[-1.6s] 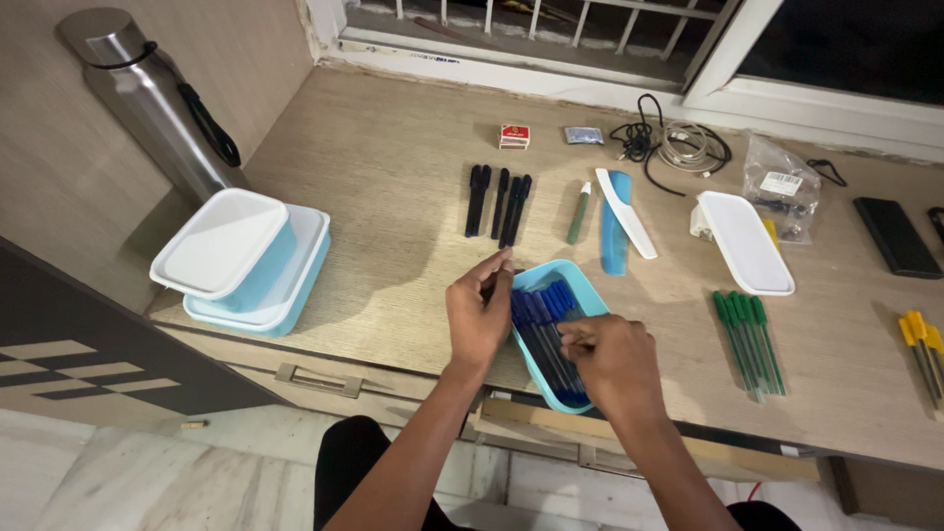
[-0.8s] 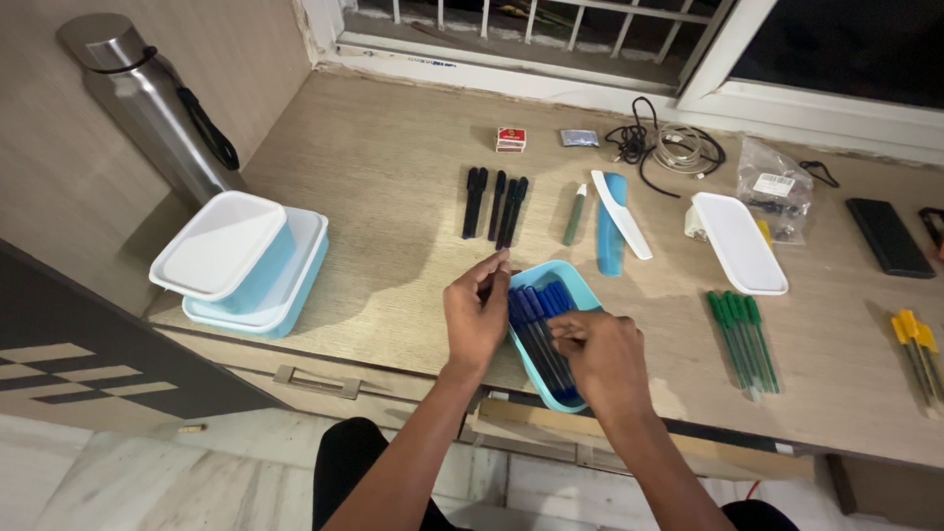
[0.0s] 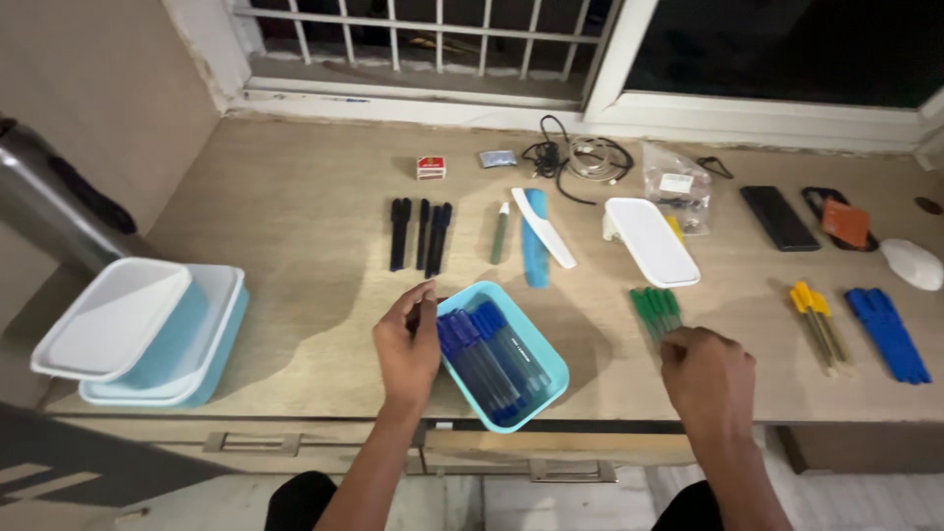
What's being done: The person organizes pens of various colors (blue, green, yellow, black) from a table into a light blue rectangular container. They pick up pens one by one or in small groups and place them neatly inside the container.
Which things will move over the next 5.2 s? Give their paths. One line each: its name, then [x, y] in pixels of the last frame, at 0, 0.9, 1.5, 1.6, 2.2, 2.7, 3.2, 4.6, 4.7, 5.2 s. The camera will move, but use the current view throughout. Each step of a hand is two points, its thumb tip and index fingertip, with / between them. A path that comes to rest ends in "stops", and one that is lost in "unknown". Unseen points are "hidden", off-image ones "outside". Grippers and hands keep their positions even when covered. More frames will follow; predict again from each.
green-capped pen: [646, 323] [646, 323] [508, 318] [486, 326] [490, 352] [492, 352] [503, 359] stops
green-capped pen: [655, 320] [655, 320] [655, 320] [655, 320] [655, 320] [655, 320] [655, 320] [582, 316] [553, 317] [517, 346]
right hand: [671, 344]/[666, 340] [660, 354]/[656, 349] [532, 363]/[529, 350] [516, 364]/[514, 353] [518, 376]/[516, 381] [528, 390]/[516, 385] [556, 355]/[544, 351] [598, 348]/[594, 332] [571, 354]/[566, 339] [541, 361]/[544, 375]

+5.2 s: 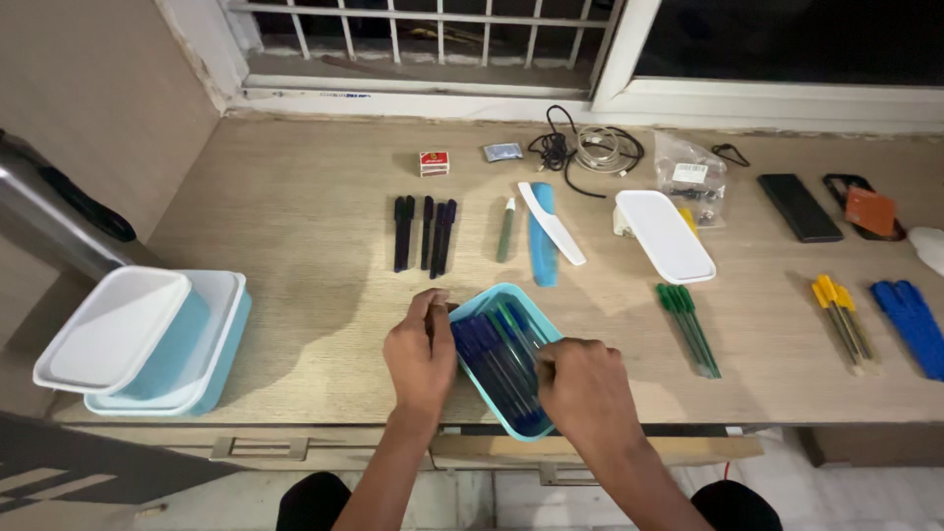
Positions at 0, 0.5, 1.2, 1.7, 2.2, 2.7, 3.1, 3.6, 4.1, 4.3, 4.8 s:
green-capped pen: [681, 330] [681, 330] [681, 330] [681, 330] [681, 330] [673, 325] [619, 316] [523, 343] [521, 348] stops
left hand: [436, 303]/[443, 294] [435, 304]/[443, 295] [432, 302]/[439, 294] [433, 309]/[441, 295] [432, 311]/[444, 302] [430, 312]/[443, 304] [451, 328]/[461, 318] [455, 324]/[460, 322] stops
right hand: [546, 363]/[550, 378] [538, 373]/[535, 374] [546, 367]/[544, 374] [667, 342]/[663, 333] [694, 353]/[693, 357] [688, 352]/[684, 358] [641, 351]/[634, 347] [540, 369]/[540, 375] [542, 376]/[539, 383] [549, 384]/[542, 387] [550, 381]/[543, 387]

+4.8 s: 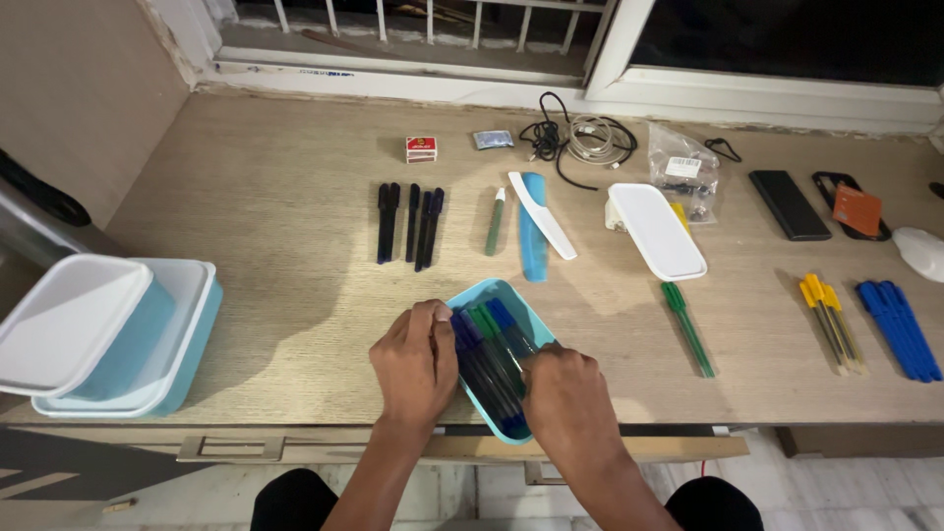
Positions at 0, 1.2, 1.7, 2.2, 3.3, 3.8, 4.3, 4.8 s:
green-capped pen: [686, 329] [686, 329] [686, 329] [691, 314] [519, 351] [515, 336] [522, 354] [522, 354]
left hand: [436, 314]/[442, 313] [434, 315]/[439, 309] [434, 316]/[443, 311] [433, 317]/[440, 313] [443, 334]/[450, 328] [445, 320]/[451, 311] [446, 326]/[450, 321] [442, 332]/[453, 329]
right hand: [539, 377]/[532, 383] [689, 339]/[687, 329] [703, 351]/[703, 356] [700, 342]/[696, 341] [542, 386]/[534, 387] [541, 369]/[536, 372] [546, 370]/[539, 367] [663, 338]/[663, 330]

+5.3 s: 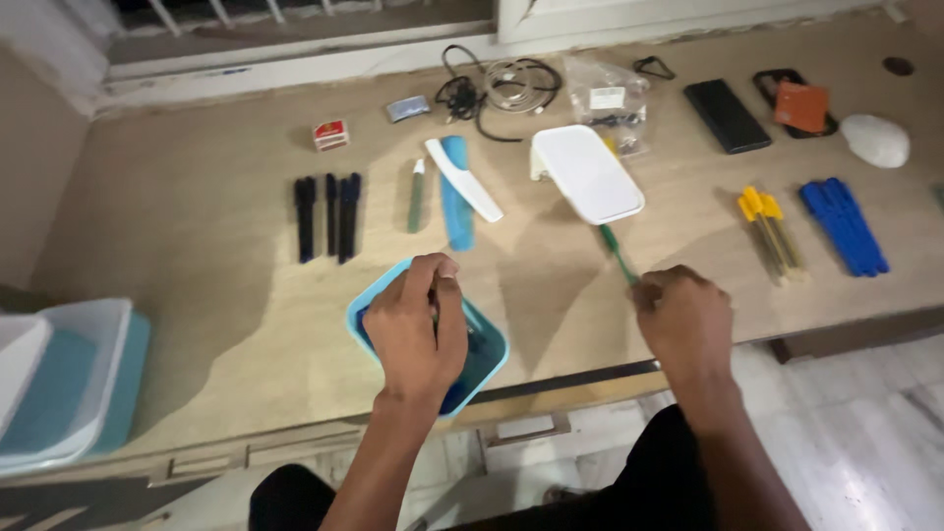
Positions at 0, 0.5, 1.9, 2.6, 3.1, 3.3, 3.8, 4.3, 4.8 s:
green-capped pen: [622, 264] [627, 258] [435, 323] [439, 329] stops
left hand: [440, 276]/[449, 268] [479, 260]/[485, 253] [366, 284]/[382, 272] [390, 283]/[388, 267] [393, 294]/[395, 269] stops
right hand: [639, 288]/[641, 292] [639, 278]/[642, 277] [480, 327]/[475, 328] [474, 341]/[468, 345] [479, 338]/[470, 338] [480, 337]/[471, 339] [480, 337]/[469, 336] [483, 344]/[469, 336] [472, 341]/[463, 337]

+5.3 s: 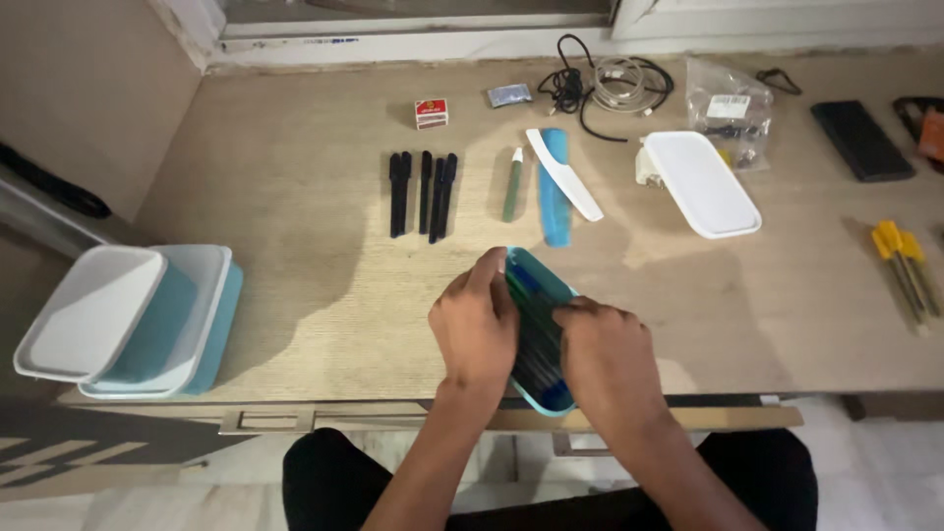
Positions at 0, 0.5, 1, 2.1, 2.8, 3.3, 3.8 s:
green-capped pen: [540, 313] [546, 308] [559, 308] hidden hidden hidden hidden
left hand: [493, 275]/[501, 253] [509, 277]/[525, 260] [521, 258]/[533, 242] [559, 243]/[567, 229] [614, 217]/[626, 218] [547, 205]/[557, 207] [482, 190]/[495, 192]
right hand: [577, 331]/[562, 326] [579, 323]/[566, 327] [590, 308]/[582, 300] [615, 305]/[606, 289] [712, 259]/[710, 251] [670, 252]/[667, 241] [581, 224]/[577, 216]

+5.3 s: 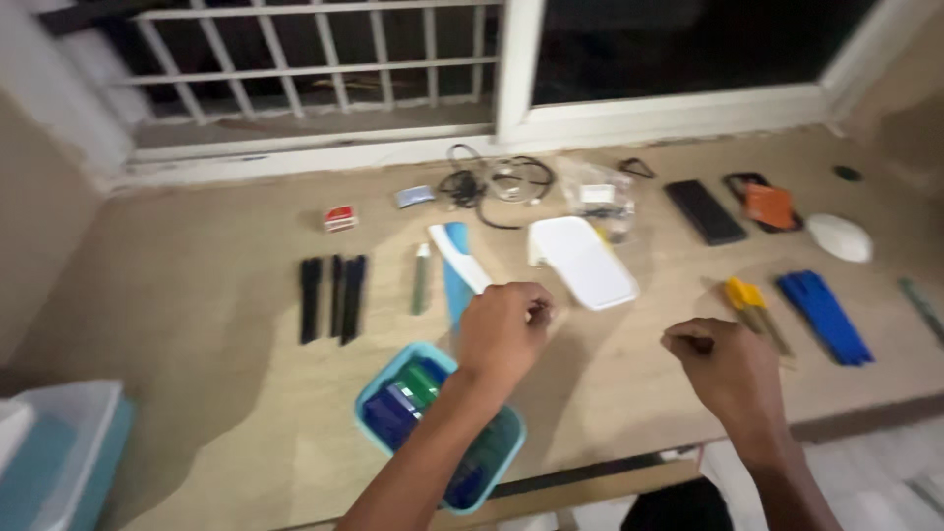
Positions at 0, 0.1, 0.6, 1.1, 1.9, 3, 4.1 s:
yellow-capped pen: [745, 313] [745, 313] [745, 313] [745, 313] [743, 327] [423, 406] [528, 415]
open light blue rectangular container: [440, 426] [440, 426] [440, 426] [440, 426] [440, 426] [440, 426] [548, 403]
left hand: [545, 313]/[552, 309] [589, 309]/[595, 307] [725, 292]/[718, 269] [731, 289]/[732, 277] [711, 286]/[709, 275] [381, 368]/[372, 362] [500, 384]/[490, 372]
right hand: [669, 339]/[674, 333] [711, 349]/[715, 343] [788, 368]/[799, 354] [782, 364]/[777, 359] [780, 353]/[777, 345] [458, 433]/[459, 424] [555, 441]/[556, 427]

